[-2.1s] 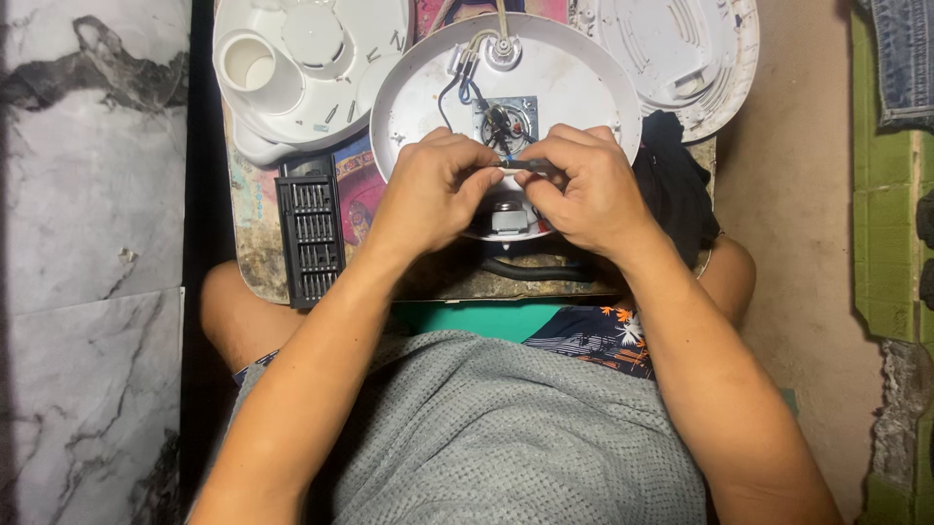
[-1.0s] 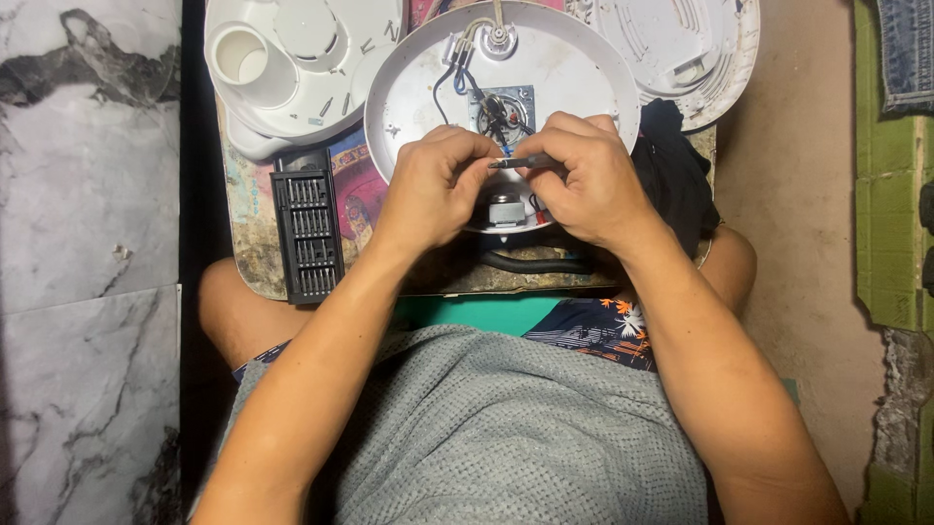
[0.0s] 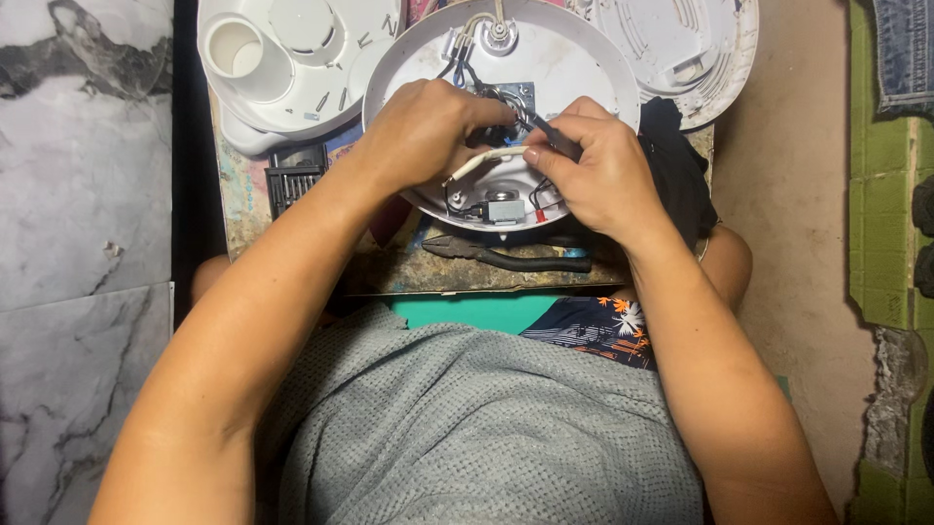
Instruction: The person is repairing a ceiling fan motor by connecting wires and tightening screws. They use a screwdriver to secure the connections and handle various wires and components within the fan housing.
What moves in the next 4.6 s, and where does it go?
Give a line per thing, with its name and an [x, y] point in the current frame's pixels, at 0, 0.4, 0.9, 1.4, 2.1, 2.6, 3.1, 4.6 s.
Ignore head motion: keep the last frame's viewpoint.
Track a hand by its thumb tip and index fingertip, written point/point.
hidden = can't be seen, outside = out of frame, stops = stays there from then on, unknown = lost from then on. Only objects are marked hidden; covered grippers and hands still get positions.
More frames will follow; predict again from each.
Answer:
gray precision screwdriver: [555, 136] [559, 150] [534, 156] [523, 158] [523, 160] [538, 167] [536, 159] [532, 155]
white-sleeved wire: [496, 152] [499, 163] [506, 167] [495, 172] [487, 161] [491, 154] [494, 144] [490, 146]
left hand: [493, 157]/[510, 119] [477, 149]/[487, 90] [486, 165]/[480, 156] [481, 173]/[466, 169] [463, 161]/[458, 156] [471, 159]/[456, 157] [473, 152]/[447, 154] [468, 140]/[469, 134]
right hand: [530, 153]/[532, 144] [533, 169]/[533, 155] [521, 173]/[527, 161] [512, 176]/[526, 163] [513, 164]/[526, 132] [517, 172]/[527, 127] [531, 178]/[518, 158] [550, 176]/[510, 140]

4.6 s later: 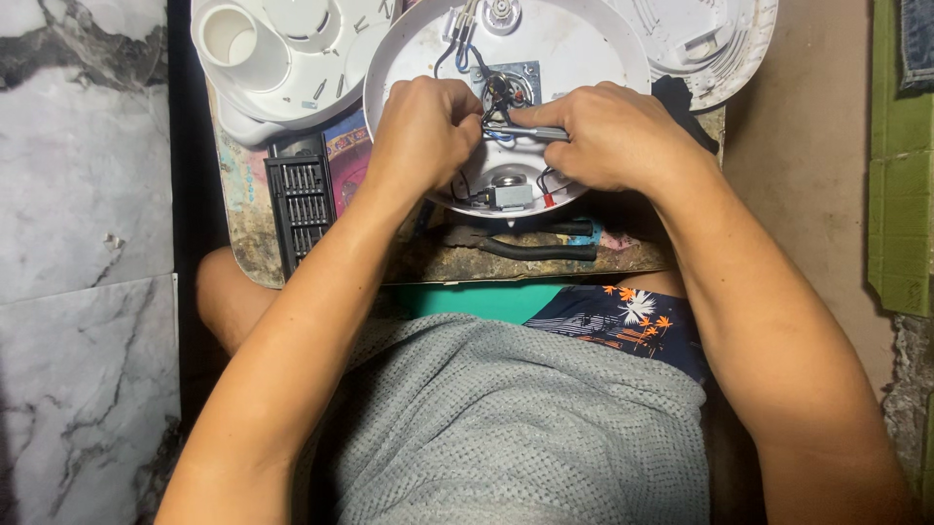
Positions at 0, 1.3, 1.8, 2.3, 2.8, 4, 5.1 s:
gray precision screwdriver: [540, 133] [553, 125] [602, 58] [628, 56] [640, 49] [539, 147] [552, 134]
left hand: [474, 118]/[475, 111] [488, 120]/[487, 111] [480, 130]/[485, 119] [476, 125]/[484, 113] [478, 118]/[475, 122] [468, 131]/[476, 118] [468, 131]/[464, 130]
right hand: [559, 153]/[517, 117] [574, 147]/[532, 114] [580, 89]/[603, 63] [603, 89]/[638, 59] [618, 85]/[657, 63] [576, 161]/[512, 128] [568, 165]/[518, 123]

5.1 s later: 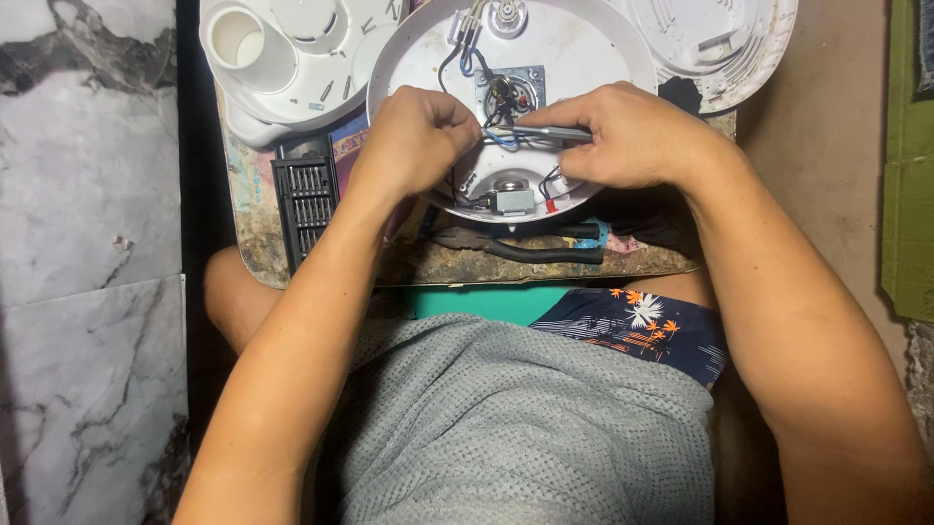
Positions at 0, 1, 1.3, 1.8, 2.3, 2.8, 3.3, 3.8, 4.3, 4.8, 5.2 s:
gray precision screwdriver: [558, 133] [552, 136] [554, 133] [556, 117] [552, 101] [510, 162] [526, 146] [521, 141] [518, 134] [545, 112] [550, 110]
white-sleeved wire: [498, 130] [497, 137] [479, 137] [496, 130] [500, 139] [498, 150] [513, 137] [510, 135] [507, 141] stops
left hand: [472, 130]/[469, 129] [476, 137]/[474, 136] [444, 155]/[452, 134] [474, 140]/[466, 136] [474, 148]/[477, 140] [476, 152]/[490, 147] [504, 146]/[500, 146] [498, 157]/[491, 151] [487, 153]/[488, 144] [483, 137]/[482, 132] [482, 146]/[478, 142]
right hand: [573, 164]/[523, 122] [555, 163]/[527, 126] [554, 158]/[531, 125] [551, 146]/[533, 122] [542, 123]/[558, 119] [533, 168]/[518, 146] [532, 153]/[529, 149] [538, 147]/[528, 140] [540, 145]/[530, 136] [530, 141]/[553, 127] [540, 130]/[542, 122]

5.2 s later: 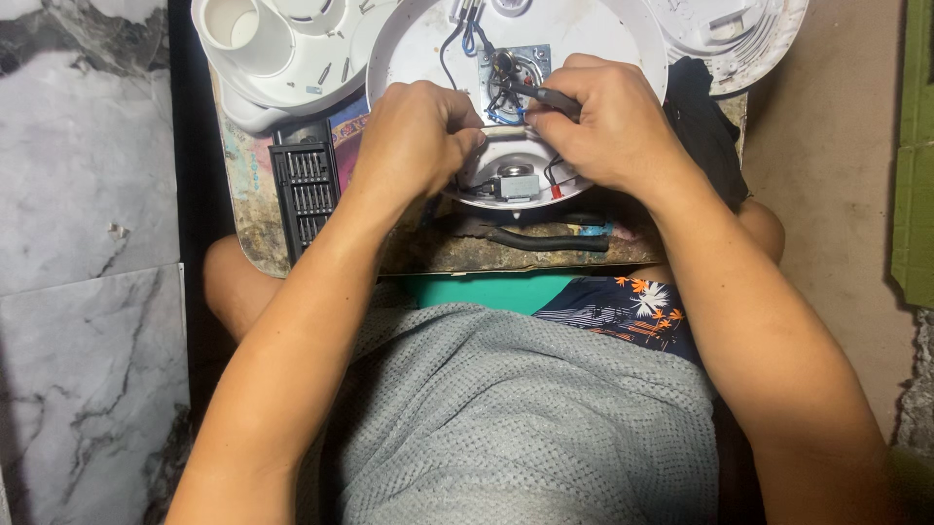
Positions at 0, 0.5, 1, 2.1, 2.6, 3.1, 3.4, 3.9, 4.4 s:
white-sleeved wire: [505, 131] [502, 113] [505, 108] [507, 102] [507, 105] [510, 108] [510, 111] [503, 121] [510, 103]
left hand: [480, 135]/[475, 131] [486, 115]/[475, 111] [485, 113]/[463, 116] [479, 106]/[477, 106] [482, 109]/[481, 103] [486, 116]/[486, 105] [487, 114]/[481, 105] [475, 126]/[479, 120] [485, 104]/[482, 93]
right hand: [540, 118]/[541, 110] [540, 110]/[533, 100] [531, 128]/[535, 96] [550, 136]/[533, 97] [563, 132]/[535, 98] [567, 132]/[538, 104] [562, 133]/[534, 96] [555, 138]/[540, 107] [547, 112]/[533, 89]

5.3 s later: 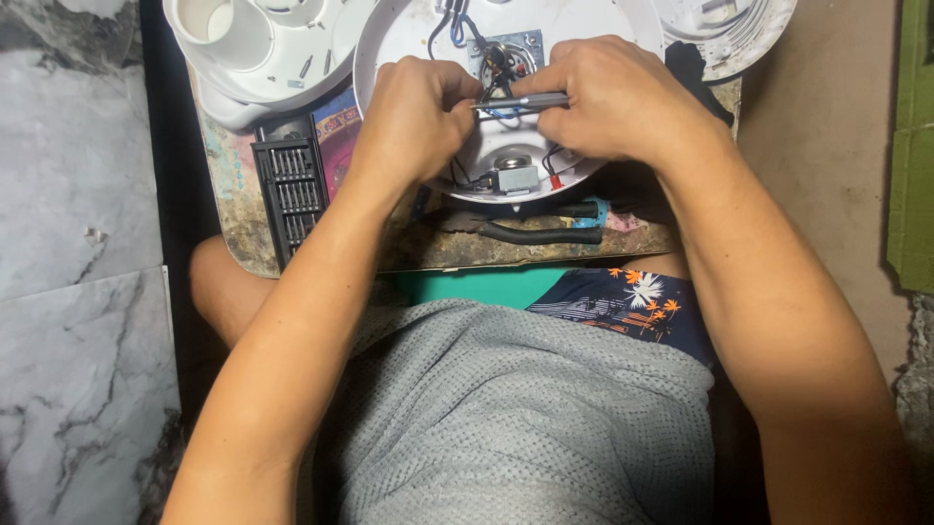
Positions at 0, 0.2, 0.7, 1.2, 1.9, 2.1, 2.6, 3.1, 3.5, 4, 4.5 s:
gray precision screwdriver: [531, 102] [534, 106] [542, 99] [541, 100] [541, 102] [549, 107] [537, 45] [523, 48] [530, 41] outside [614, 21]
white-sleeved wire: [495, 95] [498, 99] [498, 96] [503, 98] [510, 97] [513, 96] [510, 95] [507, 99] [507, 98] [516, 101] [512, 109]
left hand: [466, 104]/[473, 87] [475, 105]/[481, 90] [472, 104]/[474, 92] [476, 98]/[484, 88] [476, 138]/[497, 102] [492, 136]/[501, 104] [479, 133]/[506, 99] [473, 150]/[498, 100] [479, 150]/[494, 101] [497, 148]/[499, 108] [481, 152]/[495, 112]
right hand: [550, 120]/[524, 94] [546, 137]/[520, 92] [557, 127]/[513, 90] [554, 124]/[518, 93] [559, 124]/[522, 94] [568, 128]/[527, 88] [526, 88]/[552, 59] [520, 99]/[549, 41] [513, 96]/[541, 37] [623, 29]/[618, 21] [626, 42]/[613, 28]

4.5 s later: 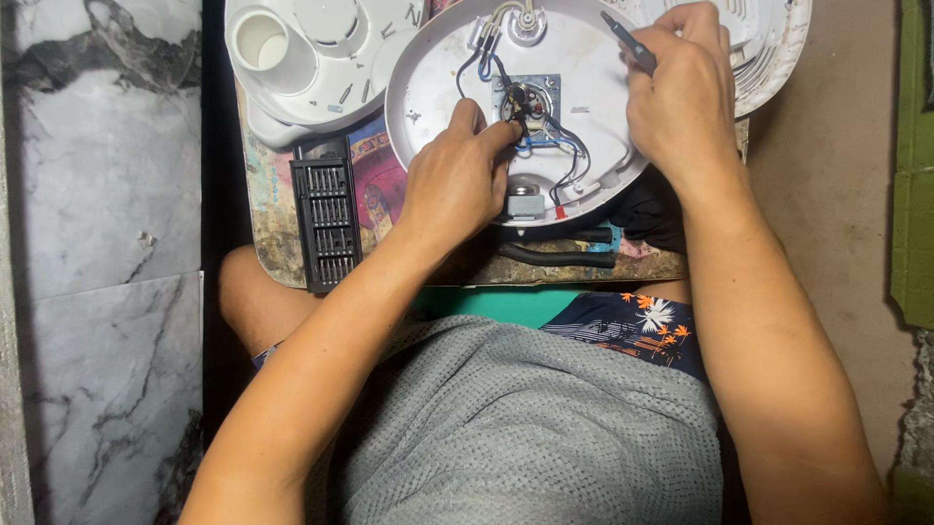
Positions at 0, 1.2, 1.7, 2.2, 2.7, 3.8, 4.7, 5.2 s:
gray precision screwdriver: [633, 47] [569, 86] [546, 62] [539, 56] [539, 59] [545, 61] [534, 58] [534, 66]
white-sleeved wire: [531, 127] [528, 120] [522, 120] [527, 109] [516, 110] [525, 109] stops
round white housing with wiring: [525, 106] [521, 99] [523, 99] [523, 92] [526, 91] stops
left hand: [499, 167]/[514, 130] [528, 160]/[509, 125] [507, 158]/[508, 122] [529, 104]/[504, 119] [504, 116]/[465, 111] [491, 145]/[507, 117] [492, 141]/[509, 124] [497, 134]/[517, 117]
right hand: [644, 67]/[632, 53] [560, 109]/[562, 87] [528, 117]/[568, 64] [527, 112]/[559, 34] [529, 111]/[559, 46] [543, 106]/[564, 51] [533, 103]/[557, 45] [552, 105]/[558, 47]

